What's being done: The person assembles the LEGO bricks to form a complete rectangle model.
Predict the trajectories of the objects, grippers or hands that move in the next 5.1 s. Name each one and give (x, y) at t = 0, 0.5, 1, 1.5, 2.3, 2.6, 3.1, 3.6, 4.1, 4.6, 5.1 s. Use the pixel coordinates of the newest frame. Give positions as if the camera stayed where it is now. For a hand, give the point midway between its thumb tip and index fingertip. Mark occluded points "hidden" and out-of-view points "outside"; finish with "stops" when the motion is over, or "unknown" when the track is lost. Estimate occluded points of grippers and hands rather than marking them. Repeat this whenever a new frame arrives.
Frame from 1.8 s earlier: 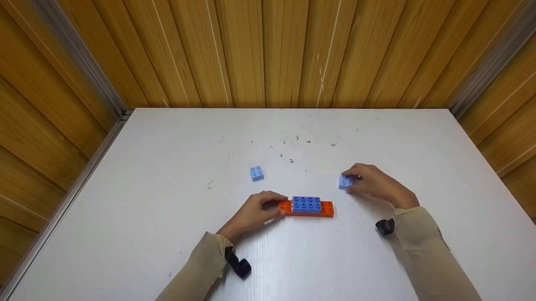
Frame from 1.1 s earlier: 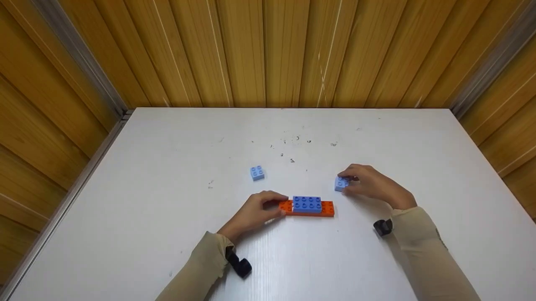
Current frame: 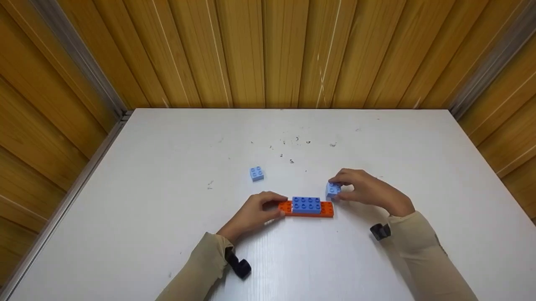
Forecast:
small light blue LEGO brick: (332, 191) (331, 194) (329, 197) (329, 200) (329, 202) (328, 203) stops
right hand: (337, 194) (335, 198) (334, 202) (334, 205) (334, 206) (333, 208) (332, 208) stops

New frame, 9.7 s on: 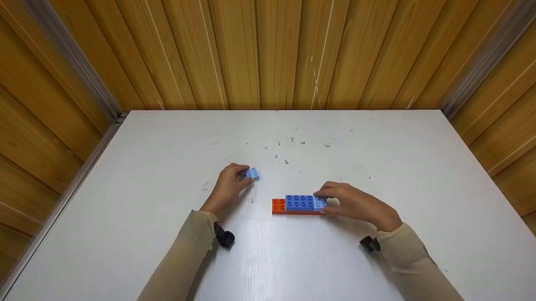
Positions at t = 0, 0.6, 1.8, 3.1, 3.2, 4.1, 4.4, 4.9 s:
small light blue LEGO brick: (252, 174) (253, 175) (256, 178) (264, 181) (265, 182) (272, 190) (273, 192) (276, 196)
left hand: (256, 177) (256, 178) (261, 180) (268, 185) (269, 185) (274, 192) (276, 195) (278, 199)

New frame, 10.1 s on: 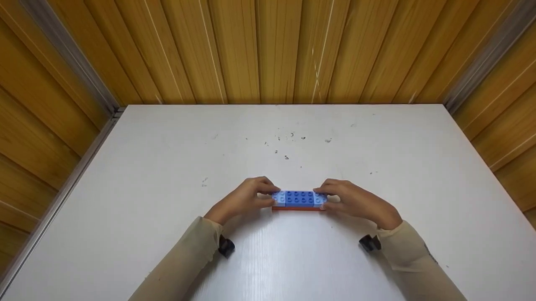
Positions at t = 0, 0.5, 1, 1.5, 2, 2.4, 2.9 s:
small light blue LEGO brick: (320, 200) (320, 199) (320, 200) (320, 200) (320, 199) (321, 195) (318, 186)
small light blue LEGO brick: (279, 198) (279, 198) (279, 198) (279, 198) (279, 198) (280, 193) (279, 185)
orange LEGO plate with blue brick: (300, 201) (300, 201) (300, 201) (300, 201) (300, 201) (300, 196) (298, 187)
left hand: (282, 199) (282, 199) (282, 201) (282, 201) (283, 200) (283, 194) (282, 185)
right hand: (322, 204) (322, 204) (322, 203) (322, 204) (322, 203) (322, 199) (321, 190)

